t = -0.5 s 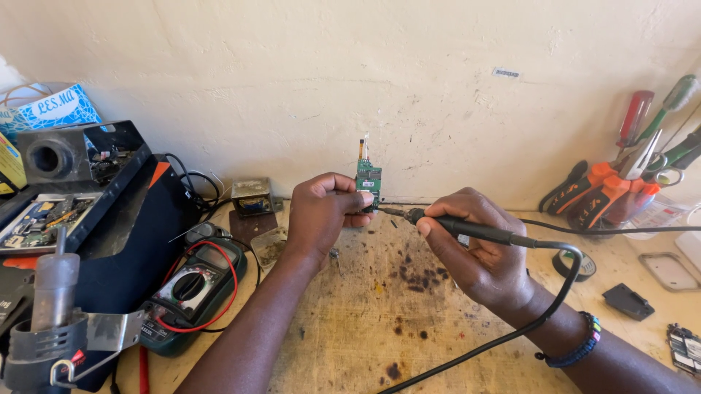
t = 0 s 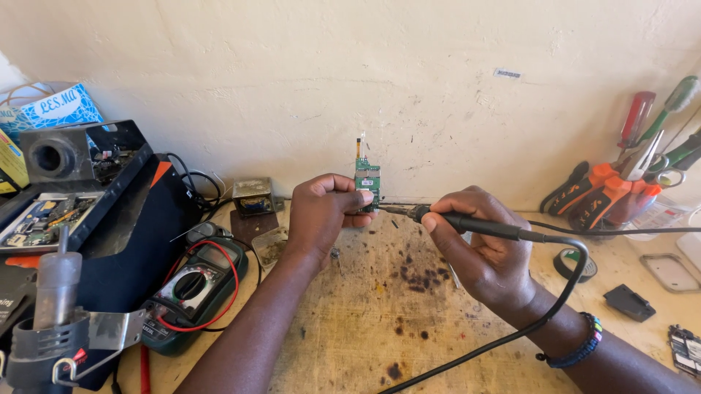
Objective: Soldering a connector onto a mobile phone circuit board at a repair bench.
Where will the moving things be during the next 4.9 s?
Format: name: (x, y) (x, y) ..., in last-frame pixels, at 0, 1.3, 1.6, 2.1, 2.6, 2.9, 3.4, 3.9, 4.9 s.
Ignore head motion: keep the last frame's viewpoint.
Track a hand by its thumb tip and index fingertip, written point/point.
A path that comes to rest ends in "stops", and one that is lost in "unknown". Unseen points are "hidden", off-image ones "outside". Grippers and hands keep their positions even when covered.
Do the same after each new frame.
green phone circuit board: (368, 183) (371, 187) (370, 185) (372, 182) (375, 182) (376, 182) (379, 185) (388, 186) (391, 189)
black corded soldering iron: (458, 222) (456, 226) (457, 226) (509, 192) (492, 200) (489, 205) (458, 203) (447, 198) (456, 190)
left hand: (368, 198)/(365, 196) (369, 201)/(364, 199) (370, 199)/(366, 196) (374, 194)/(364, 196) (374, 196)/(364, 194) (372, 195)/(362, 194) (386, 198)/(373, 205) (394, 198)/(383, 207) (401, 203)/(389, 227)
right hand: (428, 211)/(432, 207) (423, 217)/(427, 214) (426, 217)/(429, 213) (489, 176)/(494, 184) (468, 186)/(470, 196) (466, 189)/(471, 193) (442, 202)/(429, 200) (413, 211)/(423, 187) (421, 210)/(436, 183)

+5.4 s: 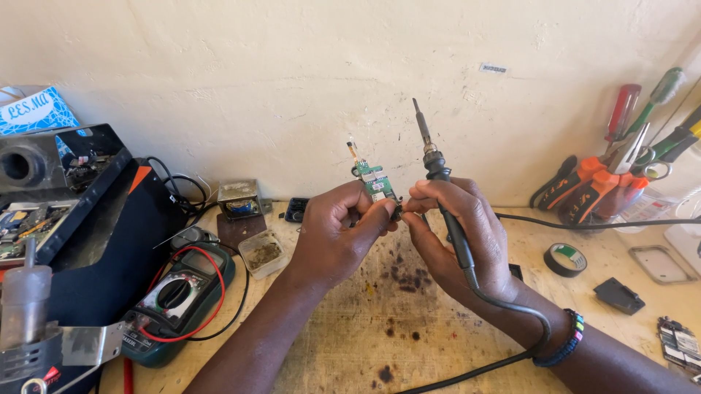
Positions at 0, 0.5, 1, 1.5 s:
black corded soldering iron: (444, 187) (448, 186) (457, 167) (451, 171)
right hand: (410, 209)/(421, 181) (418, 205)/(427, 180) (417, 202)/(434, 165) (420, 206)/(430, 169)

